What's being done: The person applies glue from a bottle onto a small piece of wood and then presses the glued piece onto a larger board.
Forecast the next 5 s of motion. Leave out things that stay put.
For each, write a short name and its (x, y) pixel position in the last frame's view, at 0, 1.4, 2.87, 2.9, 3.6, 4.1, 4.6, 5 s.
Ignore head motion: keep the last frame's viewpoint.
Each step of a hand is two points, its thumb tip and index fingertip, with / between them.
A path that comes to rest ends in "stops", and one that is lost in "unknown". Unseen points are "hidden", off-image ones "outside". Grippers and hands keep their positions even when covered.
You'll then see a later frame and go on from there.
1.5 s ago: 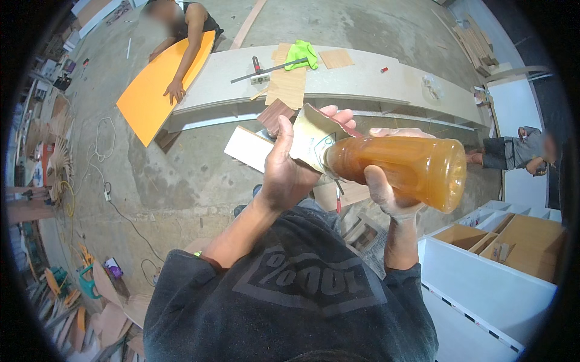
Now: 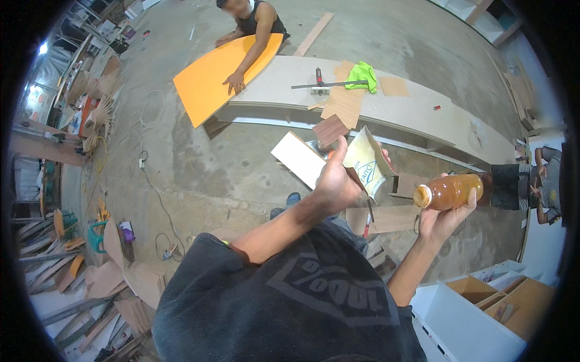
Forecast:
plastic bottle of amber glue: (450, 192) (445, 224) (462, 241) (462, 243) (454, 248) (453, 247) (455, 252) (445, 250)
curled sandpaper piece with printed backing: (367, 162) (401, 170) (405, 192) (405, 193) (407, 200) (400, 204) (399, 202) (401, 196)
left hand: (340, 136)/(378, 142) (386, 149)/(402, 153) (406, 186)/(408, 194) (407, 185)/(409, 194) (406, 204)/(408, 205) (399, 210)/(400, 209) (393, 198)/(397, 200) (401, 204)/(404, 203)
right hand: (475, 192)/(462, 176) (463, 236)/(460, 222) (454, 228)/(472, 229) (456, 231)/(474, 231) (442, 234)/(465, 235) (445, 233)/(462, 235) (451, 242)/(463, 245) (434, 239)/(456, 237)

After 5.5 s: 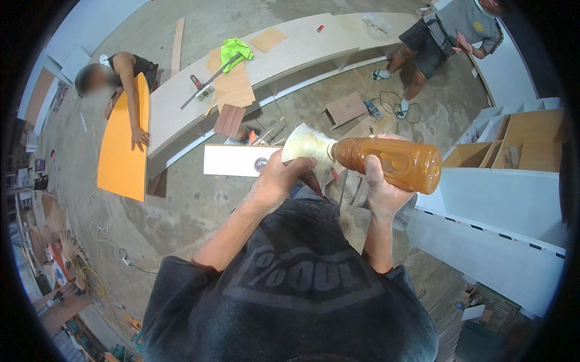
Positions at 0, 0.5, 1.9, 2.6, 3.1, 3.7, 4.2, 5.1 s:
plastic bottle of amber glue: (388, 161) (381, 159) (367, 148) (359, 140) (390, 127) (375, 147) (362, 143) (357, 144)
curled sandpaper piece with printed backing: (307, 149) (304, 153) (302, 160) (309, 167) (305, 159) (285, 157) stops
left hand: (312, 163)/(316, 158) (314, 168)/(320, 166) (313, 179)/(319, 168) (316, 183)/(320, 180) (311, 175)/(312, 173) (289, 166)/(289, 159) (290, 162)/(287, 164) (291, 165)/(290, 169)
right hand: (364, 156)/(391, 138) (357, 154)/(382, 135) (342, 146)/(365, 124) (335, 141)/(356, 119) (412, 125)/(408, 109) (398, 140)/(385, 135) (382, 133)/(369, 130) (373, 132)/(360, 132)

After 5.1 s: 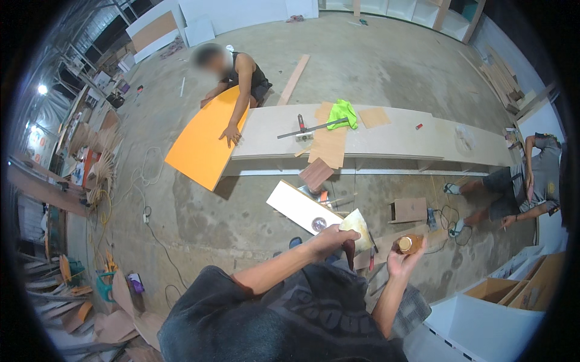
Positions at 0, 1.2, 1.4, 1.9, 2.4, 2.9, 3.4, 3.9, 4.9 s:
plastic bottle of amber glue: (410, 244) (403, 241) (404, 242) (401, 243) (401, 242) (400, 240) (405, 239) (386, 235) (402, 223)
curled sandpaper piece with printed backing: (357, 230) (352, 227) (351, 228) (350, 230) (348, 230) (340, 213) (336, 210) (329, 206) (312, 205)
left hand: (359, 237)/(354, 240) (352, 234)/(350, 235) (353, 235)/(351, 239) (351, 237)/(348, 243) (348, 237)/(347, 244) (338, 223)/(346, 213) (332, 220)/(345, 196) (325, 215)/(337, 187) (291, 223)/(311, 179)
right hand: (426, 240)/(417, 236) (420, 233)/(406, 232) (420, 234)/(406, 233) (419, 236)/(406, 233) (418, 236)/(406, 234) (415, 234)/(404, 232) (423, 233)/(412, 228) (364, 240)/(390, 216) (409, 233)/(419, 198)

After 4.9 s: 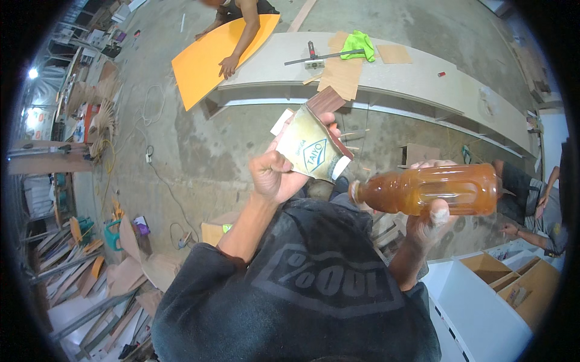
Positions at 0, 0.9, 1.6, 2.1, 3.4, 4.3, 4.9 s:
plastic bottle of amber glue: (428, 190) (375, 161) (368, 166) (403, 142) (374, 165) (324, 147) (299, 184)
curled sandpaper piece with printed backing: (312, 145) (318, 131) (319, 129) (334, 157) (273, 146) (293, 193) (282, 232)
left hand: (282, 168)/(313, 110) (296, 161)/(327, 104) (258, 114)/(323, 102) (275, 120)/(342, 116) (237, 135)/(269, 124) (277, 190)/(287, 182) (269, 235)/(275, 223)
right hand: (436, 209)/(452, 161) (353, 171)/(383, 137) (339, 177)/(374, 132) (397, 143)/(430, 115) (384, 154)/(368, 157) (325, 135)/(319, 144) (300, 185)/(300, 178)

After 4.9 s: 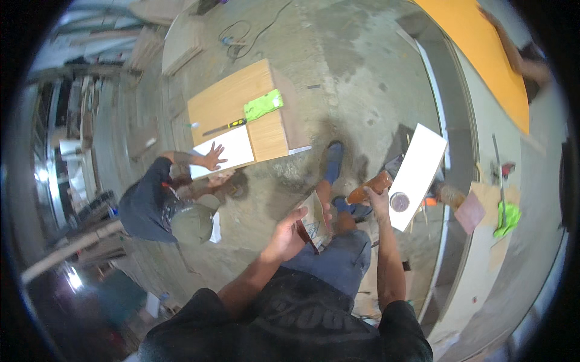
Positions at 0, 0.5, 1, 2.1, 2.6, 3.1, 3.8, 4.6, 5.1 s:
plastic bottle of amber glue: (370, 188) (309, 111) (250, 73) (242, 75) stops
curled sandpaper piece with printed backing: (314, 222) (263, 207) (256, 217) (262, 213) (314, 223) (388, 258) (382, 294) (364, 331) (355, 348)
left hand: (303, 206)/(321, 200) (249, 198)/(272, 191) (242, 214)/(259, 206) (247, 201)/(266, 197) (305, 205)/(323, 207) (393, 244)/(406, 247) (395, 284)/(405, 286) (369, 325)/(401, 319) (357, 342)/(394, 337)
right hand: (368, 187)/(374, 181) (305, 115)/(313, 107) (251, 82)/(256, 71) (310, 143)/(318, 136) (359, 231)/(362, 232) (379, 260)/(371, 264) (382, 268)/(374, 270) (377, 266)/(370, 268) (372, 268)/(365, 269)

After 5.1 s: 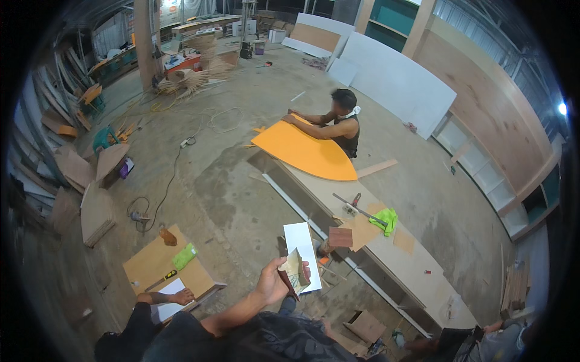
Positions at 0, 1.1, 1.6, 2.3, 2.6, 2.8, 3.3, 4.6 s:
curled sandpaper piece with printed backing: (295, 273) (305, 273) (305, 281) (309, 289) (318, 291) (322, 292) (324, 286) (317, 278)
left hand: (283, 258)/(304, 259) (300, 276)/(310, 252) (289, 283)/(313, 258) (291, 292)/(322, 263) (302, 295)/(332, 269) (308, 295)/(337, 271) (317, 270)/(333, 268) (308, 263)/(324, 263)
right hand: (317, 311)/(314, 316) (325, 289)/(331, 273) (331, 287)/(323, 281) (338, 295)/(328, 288) (346, 298)/(335, 292) (349, 299)/(336, 295) (347, 295)/(335, 290) (318, 309)/(323, 292)

